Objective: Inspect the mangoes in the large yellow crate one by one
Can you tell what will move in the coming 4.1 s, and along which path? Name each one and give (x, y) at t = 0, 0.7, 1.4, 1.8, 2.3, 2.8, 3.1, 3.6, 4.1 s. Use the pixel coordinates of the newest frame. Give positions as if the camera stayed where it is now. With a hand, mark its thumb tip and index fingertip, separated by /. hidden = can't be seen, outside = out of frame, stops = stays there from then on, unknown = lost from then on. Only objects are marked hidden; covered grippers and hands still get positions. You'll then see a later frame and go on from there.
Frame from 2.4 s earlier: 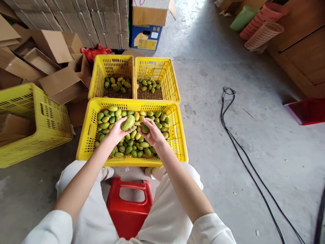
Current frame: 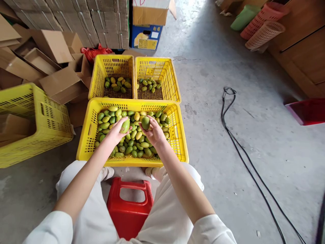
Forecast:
left hand: (130, 117)/(128, 118) (125, 115)/(125, 117) (124, 118)/(125, 119) (130, 119)/(128, 118) (123, 115)/(129, 118) (128, 116)/(128, 119) (129, 117)/(129, 118) (126, 116)/(125, 116) (122, 112)/(125, 115)
right hand: (147, 116)/(149, 117) (151, 115)/(148, 120) (148, 120)/(150, 119) (145, 118)/(145, 120) (142, 120)/(141, 121) (145, 117)/(143, 121) (146, 119)/(144, 120) (144, 118)/(146, 120) (146, 117)/(148, 119)

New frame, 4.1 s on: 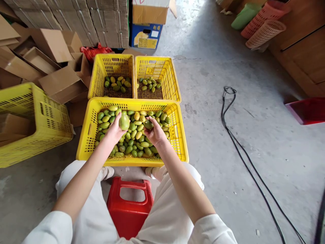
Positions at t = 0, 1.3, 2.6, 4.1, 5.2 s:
left hand: (122, 111)/(125, 115) (131, 117)/(128, 120) (132, 118)/(131, 120) (128, 115)/(126, 115) (132, 116)/(127, 117)

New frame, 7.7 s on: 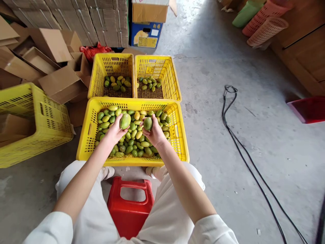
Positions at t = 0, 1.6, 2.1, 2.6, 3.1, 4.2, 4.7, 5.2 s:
large green mango: (125, 121) (131, 126) (122, 131) (119, 126) hidden hidden hidden hidden
small pale yellow-green mango: hidden hidden hidden hidden hidden hidden (141, 128) (153, 122)
left hand: (124, 113)/(126, 116) (131, 117)/(135, 119) (125, 124)/(121, 123) (122, 119)/(120, 117) (108, 116)/(110, 115) (107, 139)/(107, 134) (110, 125)/(107, 122) unknown
right hand: (149, 108)/(144, 119) (144, 120)/(150, 118) (149, 123)/(151, 124) (153, 117)/(153, 118) (152, 116)/(152, 116) (133, 140)/(133, 132) (140, 132)/(140, 124) (148, 115)/(149, 116)

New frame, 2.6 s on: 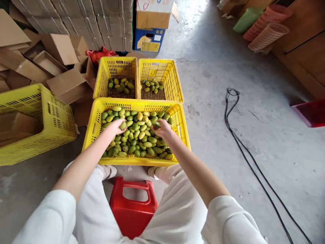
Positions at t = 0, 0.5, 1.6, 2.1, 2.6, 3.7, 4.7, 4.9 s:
large yellow-green mango: hidden hidden hidden hidden hidden (124, 122) (123, 127) (126, 133)
small pale yellow-green mango: hidden hidden hidden (144, 128) (156, 122) (159, 125) (154, 128) (159, 129)
left hand: (126, 119)/(124, 117) (112, 116)/(114, 115) (110, 139)/(110, 134) (114, 125)/(110, 122) unknown
right hand: (156, 117)/(156, 118) (155, 117)/(156, 117) (136, 140)/(136, 133) (143, 133)/(143, 125) (151, 115)/(153, 116) (161, 118)/(161, 122) (155, 124)/(158, 123) (158, 122)/(157, 122)

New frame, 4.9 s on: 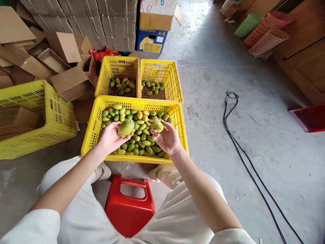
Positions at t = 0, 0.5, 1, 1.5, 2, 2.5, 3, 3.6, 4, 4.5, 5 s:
large yellow-green mango: (126, 128) (128, 126) (126, 130) (127, 125) (127, 122) (122, 129) (125, 133) (126, 133) (129, 132) (131, 122) (129, 120)
small pale yellow-green mango: (157, 125) (151, 120) (150, 125) (154, 120) (159, 130) (159, 132) (155, 134) (149, 130) (148, 128) (153, 122) (156, 125)
left hand: (122, 121)/(127, 119) (124, 117)/(127, 114) (125, 123)/(132, 122) (126, 118)/(125, 118) (123, 117)/(126, 115) (124, 115)/(124, 121) (125, 123)/(131, 125) (132, 123)/(130, 124) (130, 123)/(133, 126) (129, 116)/(132, 113) (129, 113)/(127, 106)
right hand: (156, 118)/(156, 119) (151, 119)/(152, 115) (151, 116)/(152, 120) (154, 117)/(157, 116) (159, 113)/(157, 118) (156, 122)/(157, 124) (154, 124)/(155, 126) (147, 120)/(147, 122) (147, 119)/(147, 119) (153, 115)/(152, 118) (154, 117)/(156, 116)

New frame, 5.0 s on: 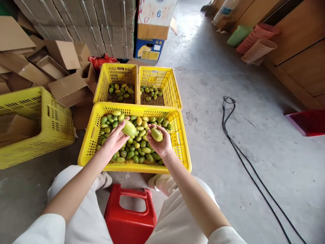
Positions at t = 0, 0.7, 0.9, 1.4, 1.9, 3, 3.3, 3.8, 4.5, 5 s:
large yellow-green mango: (129, 129) (126, 132) (126, 131) (128, 132) (127, 129) (130, 134) (128, 134) (130, 129) (135, 133) (128, 129)
small pale yellow-green mango: (156, 134) (154, 133) (152, 132) (149, 128) (153, 135) (153, 135) (153, 134) (152, 136) (151, 134) (147, 133)
left hand: (128, 122)/(127, 115) (125, 124)/(130, 125) (124, 123)/(131, 125) (127, 124)/(127, 125) (127, 122)/(127, 121) (129, 124)/(134, 129) (129, 123)/(131, 130) (128, 123)/(134, 126) (131, 125)/(132, 121) (123, 122)/(126, 119)
right hand: (154, 126)/(156, 125) (153, 124)/(151, 126) (152, 124)/(150, 126) (149, 124)/(152, 124) (153, 126)/(154, 127) (149, 125)/(148, 127) (151, 124)/(152, 125) (150, 131)/(149, 130) (151, 128)/(154, 125) (149, 128)/(152, 122)

